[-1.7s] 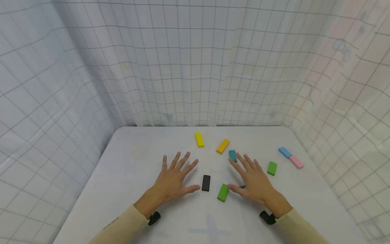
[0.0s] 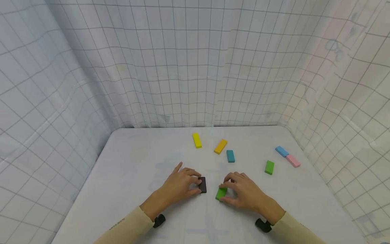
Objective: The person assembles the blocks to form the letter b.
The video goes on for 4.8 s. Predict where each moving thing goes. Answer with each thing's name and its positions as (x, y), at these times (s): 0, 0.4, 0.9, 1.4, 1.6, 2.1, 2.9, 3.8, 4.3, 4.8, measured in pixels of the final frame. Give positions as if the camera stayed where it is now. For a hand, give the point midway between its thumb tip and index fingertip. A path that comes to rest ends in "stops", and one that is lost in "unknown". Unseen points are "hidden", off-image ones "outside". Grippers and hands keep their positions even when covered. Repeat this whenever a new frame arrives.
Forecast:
black block: (202, 185) (200, 187) (199, 190) stops
green block: (221, 192) (221, 193) (221, 192) (221, 193) (222, 192) (221, 192) (220, 184) (213, 177) (208, 174) (202, 174)
left hand: (194, 187) (191, 190) (190, 193) (190, 196) stops
right hand: (213, 194) (213, 194) (213, 194) (213, 195) (214, 196) (214, 195) (213, 188) (207, 179) (202, 177) (196, 177)

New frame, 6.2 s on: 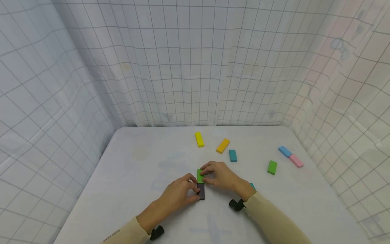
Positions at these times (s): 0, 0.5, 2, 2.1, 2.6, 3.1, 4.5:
right hand: (195, 178) (195, 177) (198, 173) (199, 170) (207, 159) (214, 150) (214, 147)

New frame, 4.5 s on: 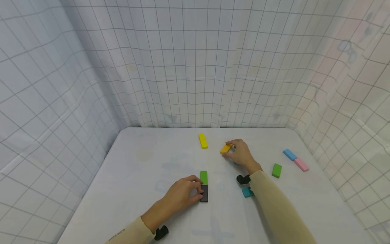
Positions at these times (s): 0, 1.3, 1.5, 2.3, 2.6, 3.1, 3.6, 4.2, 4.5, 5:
orange block: (227, 148) (222, 150) (221, 150) (213, 156) (210, 158) (206, 160) stops
right hand: (218, 149) (215, 151) (213, 152) (205, 158) (202, 159) (198, 162) stops

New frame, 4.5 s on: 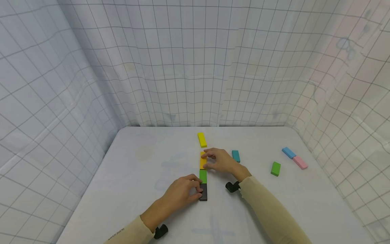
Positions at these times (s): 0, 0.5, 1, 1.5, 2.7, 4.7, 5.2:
right hand: (196, 162) (196, 163) (196, 163) (196, 163) (197, 153) (194, 142) (195, 144)

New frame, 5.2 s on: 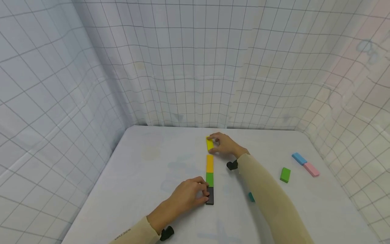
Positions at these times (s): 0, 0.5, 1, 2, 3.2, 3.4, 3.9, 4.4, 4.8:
right hand: (202, 145) (202, 147) (201, 147) (203, 148) (203, 148) (203, 148) (203, 147) (210, 150) (222, 158)

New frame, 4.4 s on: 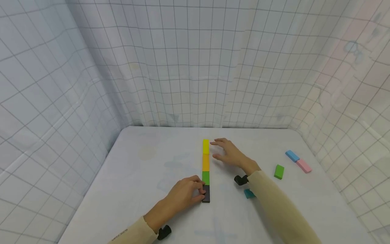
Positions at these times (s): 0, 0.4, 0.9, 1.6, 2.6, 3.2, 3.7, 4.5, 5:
long teal block: (250, 193) (250, 193) (250, 193) (253, 192) (251, 190) (247, 184) (242, 178) (232, 167) (224, 164)
right hand: (206, 150) (217, 157) (233, 177) (242, 191) (242, 191) (238, 185) (232, 179) (222, 168) (214, 165)

